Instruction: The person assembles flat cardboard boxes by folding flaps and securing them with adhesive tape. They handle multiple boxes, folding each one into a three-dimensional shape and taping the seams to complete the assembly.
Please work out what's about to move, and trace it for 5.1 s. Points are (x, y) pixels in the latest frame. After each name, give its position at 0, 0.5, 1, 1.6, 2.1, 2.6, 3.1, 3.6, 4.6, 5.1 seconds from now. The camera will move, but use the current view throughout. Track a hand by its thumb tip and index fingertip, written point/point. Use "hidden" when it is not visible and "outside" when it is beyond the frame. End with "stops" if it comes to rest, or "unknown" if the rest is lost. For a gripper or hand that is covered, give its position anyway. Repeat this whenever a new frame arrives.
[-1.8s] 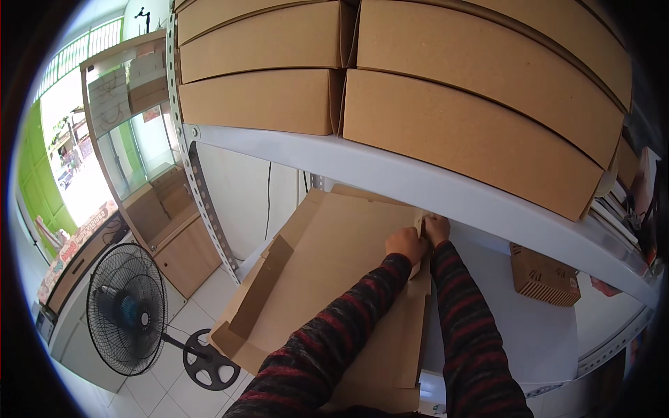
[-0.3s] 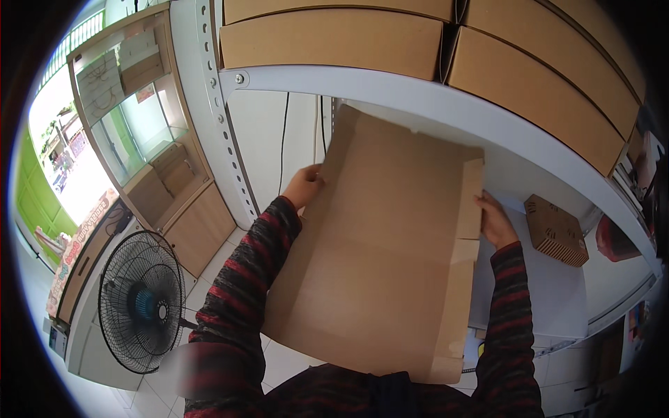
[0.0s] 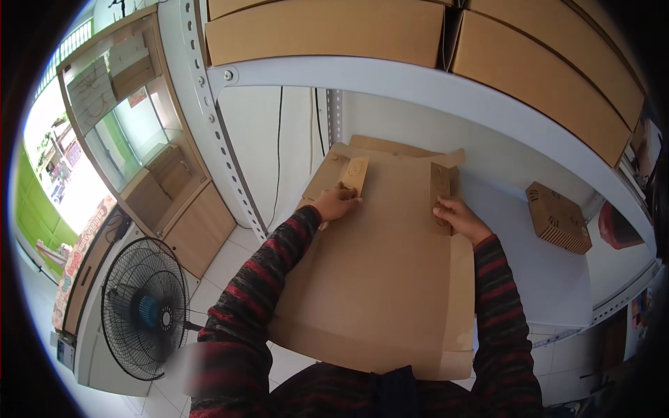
brown cardboard box blank: (378, 256) (396, 236) (412, 224) (404, 239) (396, 247) (406, 254) (395, 248) (391, 248) stops
left hand: (360, 206)/(353, 192) (339, 182)/(335, 151) (313, 284)/(303, 249) (280, 291)/(286, 272) (332, 311)/(342, 270) (398, 327)/(408, 314) (445, 336)/(469, 315) (442, 340)/(467, 321) (435, 344)/(466, 321) (434, 345)/(459, 323)
right hand: (431, 211)/(438, 197) (500, 193)/(491, 190) (502, 249)/(512, 238) (532, 267)/(525, 259) (511, 299)/(511, 276) (508, 235)/(501, 237) (484, 208)/(488, 202) (479, 219)/(483, 202) (480, 198)/(477, 189) (470, 211)/(482, 201)

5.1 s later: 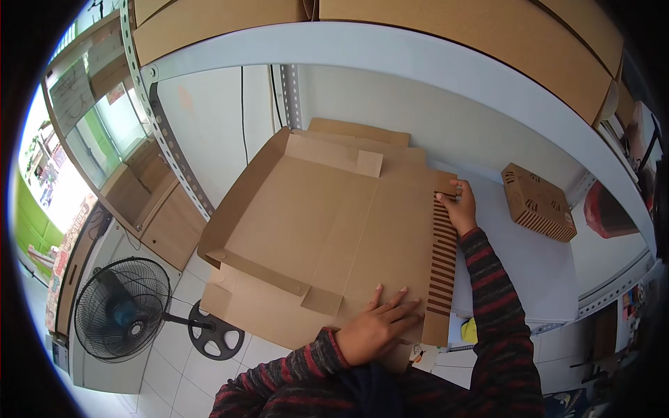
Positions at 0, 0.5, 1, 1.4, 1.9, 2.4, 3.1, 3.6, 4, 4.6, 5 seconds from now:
brown cardboard box blank: (345, 235) (351, 234) (350, 227) (351, 231) (350, 232) (349, 236) (384, 231) (373, 228) (358, 209) (314, 232) (299, 228)
left hand: (393, 337)/(420, 314) (381, 330)/(399, 312) (379, 285)/(384, 274) (439, 341)/(457, 327) (414, 342)/(434, 319) (290, 288)/(295, 282) (299, 285)/(300, 259) (226, 248)/(228, 228) (235, 250)/(229, 242) (310, 308)/(300, 305) (306, 310)/(301, 306)
right hand: (437, 194)/(451, 183) (459, 188)/(457, 182) (462, 201)/(474, 189) (464, 202)/(470, 194) (466, 201)/(463, 191) (468, 200)/(466, 192) (499, 200)/(496, 198) (505, 197)/(492, 198) (536, 174)/(505, 168) (482, 187)/(483, 159) (373, 299)/(365, 288)

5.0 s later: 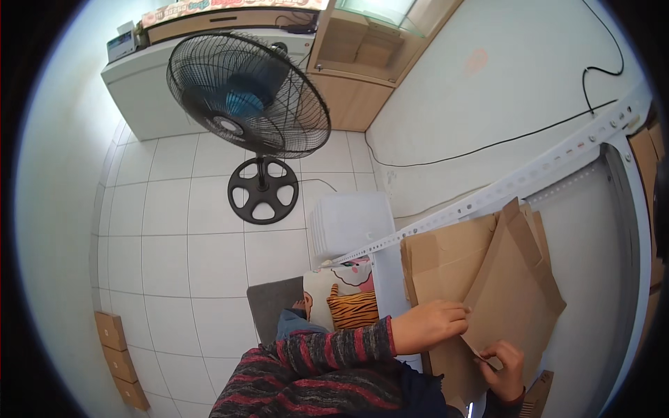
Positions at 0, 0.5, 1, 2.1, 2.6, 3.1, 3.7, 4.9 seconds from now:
brown cardboard box blank: (514, 287) (518, 303) (535, 320) (539, 324) stops
left hand: (455, 333)/(458, 328) (466, 330)/(472, 325) (488, 326)/(497, 326) (474, 332)/(485, 331) (472, 333)/(486, 331) (474, 332)/(483, 327) (476, 333)/(485, 330) (467, 342)/(480, 336)
right hand: (477, 364)/(487, 356) (491, 353)/(496, 351) (484, 355)/(486, 352) (484, 345)/(483, 350) (483, 344)/(487, 340) (483, 344)/(489, 339) stops

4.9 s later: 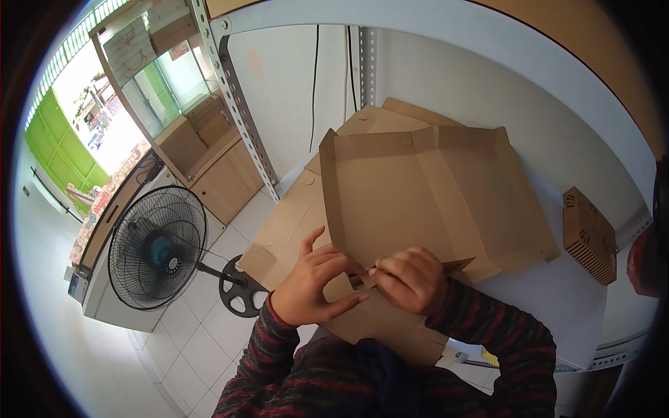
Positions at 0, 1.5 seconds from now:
left hand: (357, 293)/(358, 281) (365, 282)/(358, 242)
right hand: (379, 279)/(376, 269) (399, 284)/(399, 258)

